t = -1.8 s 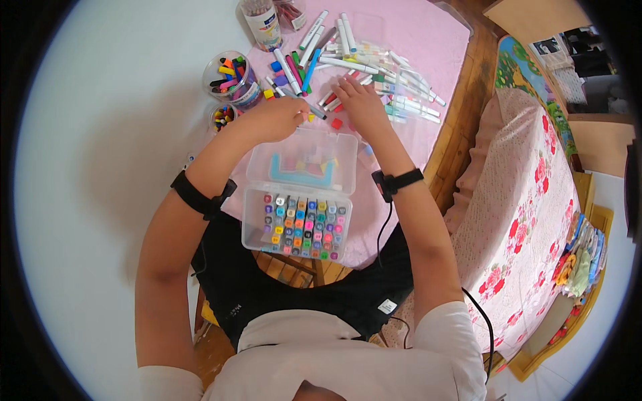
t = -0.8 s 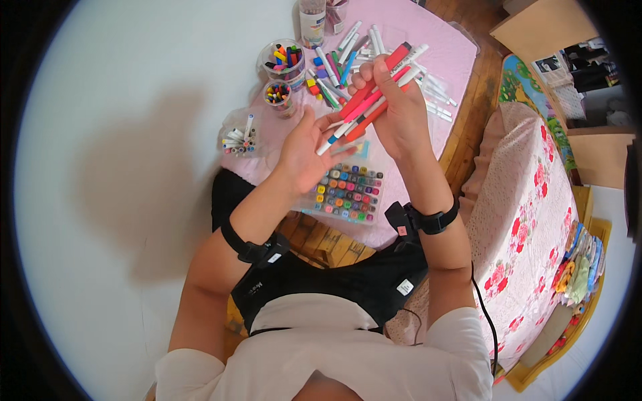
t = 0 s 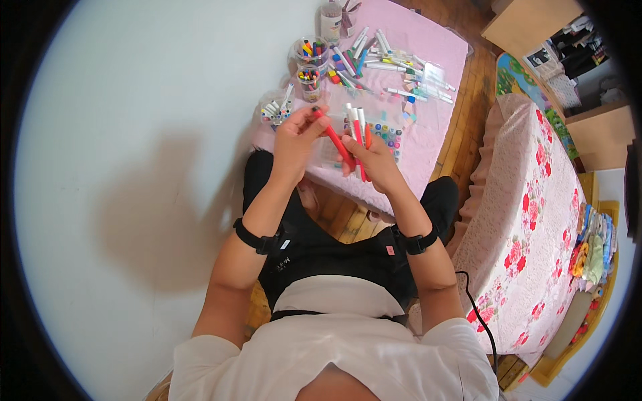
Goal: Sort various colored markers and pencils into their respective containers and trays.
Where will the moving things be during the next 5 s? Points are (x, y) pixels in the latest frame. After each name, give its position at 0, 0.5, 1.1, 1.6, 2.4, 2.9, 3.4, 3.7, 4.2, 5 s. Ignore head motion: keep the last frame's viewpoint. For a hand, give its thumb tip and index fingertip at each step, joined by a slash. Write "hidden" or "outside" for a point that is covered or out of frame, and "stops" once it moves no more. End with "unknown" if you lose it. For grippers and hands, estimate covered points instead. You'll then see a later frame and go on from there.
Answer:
thick red marker: (333, 136) (298, 44) hidden hidden hidden hidden hidden hidden hidden hidden
pair of white markers: (352, 122) (383, 112) (341, 119) (333, 120) (330, 122) (266, 111) (279, 109) (286, 109) hidden hidden
white marker with blue band: (362, 128) (395, 119) (355, 123) (375, 120) (376, 119) (373, 118) (372, 117) (374, 116) (359, 117) (264, 103)
thin pink marker: (359, 143) (383, 133) (351, 138) (368, 129) (369, 126) (367, 124) (367, 123) (368, 123) (356, 125) (356, 129)
thin orange marker: (368, 139) (393, 137) (363, 137) (381, 133) (384, 129) (378, 133) (377, 133) (378, 132) (366, 132) (367, 136)
left hand: (320, 114)/(319, 106) (296, 41)/(290, 33) (342, 112)/(348, 106) (321, 104)/(322, 94) (313, 114)/(312, 102) (260, 113)/(259, 107) (289, 97)/(289, 80) (276, 104)/(279, 92) (320, 108)/(323, 94) (250, 99)/(251, 92)
right hand: (347, 137)/(342, 144) (373, 121)/(365, 122) (336, 134)/(328, 140) (361, 124)/(348, 126) (351, 121)/(344, 118) (356, 123)/(346, 126) (355, 124)/(346, 127) (357, 123)/(347, 126) (342, 128)/(334, 135) (348, 131)/(340, 140)

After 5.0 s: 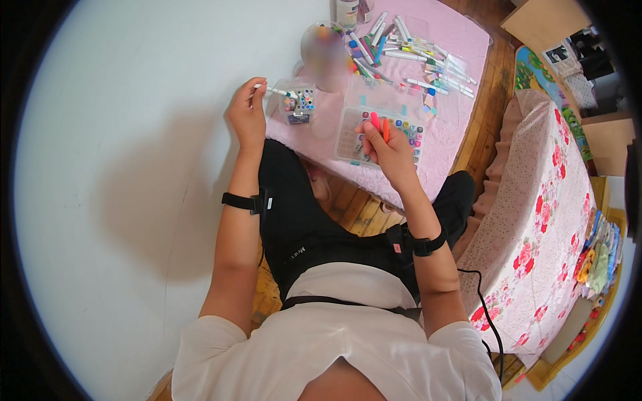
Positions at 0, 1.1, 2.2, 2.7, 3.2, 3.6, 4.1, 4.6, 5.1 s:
small cup of thin colored markers: hidden hidden (324, 71) (330, 73) (310, 70) (324, 71) (331, 79) (323, 80) (323, 80)
thin pink marker: (375, 123) (348, 114) (320, 67) (327, 65) hidden hidden hidden hidden hidden
thin orange marker: (386, 131) (343, 109) (331, 60) (332, 50) (326, 70) (375, 80) (375, 80) (375, 80) (382, 89)
left hand: (261, 87)/(262, 79) (323, 99)/(324, 92) (332, 74)/(320, 57) (340, 75)/(316, 53) (331, 75)/(304, 46) (337, 79)/(317, 51) (340, 82)/(328, 59) (364, 94)/(364, 91) (372, 103)/(369, 100)
right hand: (366, 125)/(358, 134) (363, 137)/(375, 115) (421, 109)/(421, 106) (419, 113)/(418, 109) (408, 119)/(409, 113) (375, 102)/(379, 87) (403, 105)/(404, 98) (410, 104)/(411, 99) (400, 98)/(401, 92)

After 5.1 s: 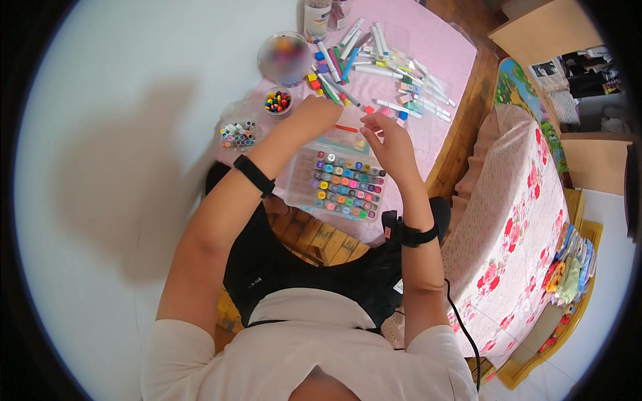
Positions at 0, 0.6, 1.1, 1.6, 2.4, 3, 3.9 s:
thin orange marker: (340, 127) (312, 104) (262, 106) hidden hidden hidden hidden
pink eraser: (384, 113) (384, 113) (384, 113) (384, 113) (384, 113) (380, 117) (326, 137)
left hand: (332, 128)/(330, 123) (320, 109)/(313, 96) (261, 111)/(252, 98) (289, 116)/(285, 84) (341, 156)/(342, 142) (342, 158)/(340, 145) (318, 127)/(333, 129)
right hand: (362, 130)/(364, 122) (352, 107)/(352, 102) (290, 105)/(292, 105) (352, 103)/(353, 96) (395, 140)/(395, 136) (386, 116)/(385, 108) (317, 195)/(315, 183)

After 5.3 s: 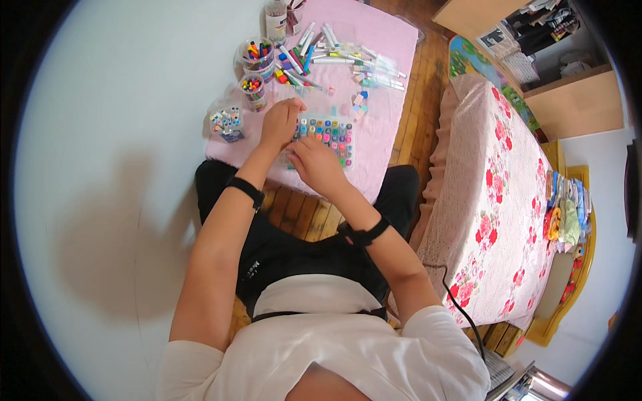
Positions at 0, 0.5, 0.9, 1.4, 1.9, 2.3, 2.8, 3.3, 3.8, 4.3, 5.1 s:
clear plastic marker case: (323, 136) (312, 138) (345, 141) (356, 137) stops
thin green marker: (291, 78) (291, 78) (291, 78) (291, 78) (285, 74) (281, 71) (278, 124) (248, 126) (259, 142) (263, 149) (219, 124)
thin dark purple marker: hidden hidden hidden hidden hidden (276, 54) (297, 137) (268, 139) (266, 133) (255, 123) (198, 100)
gray marker: (306, 79) (306, 79) (306, 79) (306, 79) (306, 79) (295, 85) (276, 96) (243, 117) (249, 124) (242, 120) (273, 110)
white marker with dark band: (298, 80) (298, 80) (298, 80) (298, 80) (300, 96) (302, 112) (306, 136) (275, 137) (277, 114) (256, 119) (288, 104)
left hand: (296, 101)/(301, 112) (270, 113)/(271, 106) (307, 119)/(303, 110) (305, 112)/(306, 102) (300, 90)/(302, 85) (290, 69)/(286, 68) (269, 93)/(283, 97) (223, 107)/(235, 107) (233, 120)/(251, 114) (241, 122)/(256, 118) (194, 92)/(205, 91)
right hand: (293, 160)/(290, 151) (344, 128)/(349, 120) (383, 132)/(378, 125) (361, 126)/(375, 108) (336, 137)/(351, 118) (337, 134)/(350, 117) (331, 130)/(340, 111) (293, 148)/(294, 144) (286, 135)/(289, 130) (269, 150)/(272, 132) (291, 133)/(301, 132)

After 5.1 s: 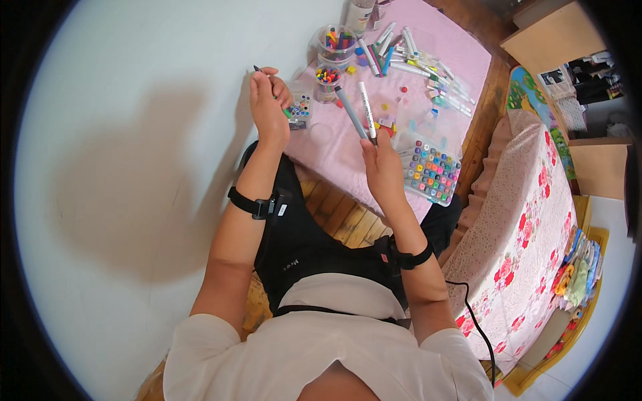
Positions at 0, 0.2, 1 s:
thin green marker: (287, 112) (303, 63) (329, 72)
thin dark purple marker: (267, 80) (298, 53) hidden
gray marker: (350, 112) (365, 110) (356, 107)
white marker with dark band: (367, 110) (382, 110) (377, 103)
left hand: (264, 70)/(277, 71) (302, 46)/(310, 47) (313, 66)/(317, 53)
right hand: (363, 141)/(372, 141) (371, 141)/(379, 144) (370, 132)/(377, 129)

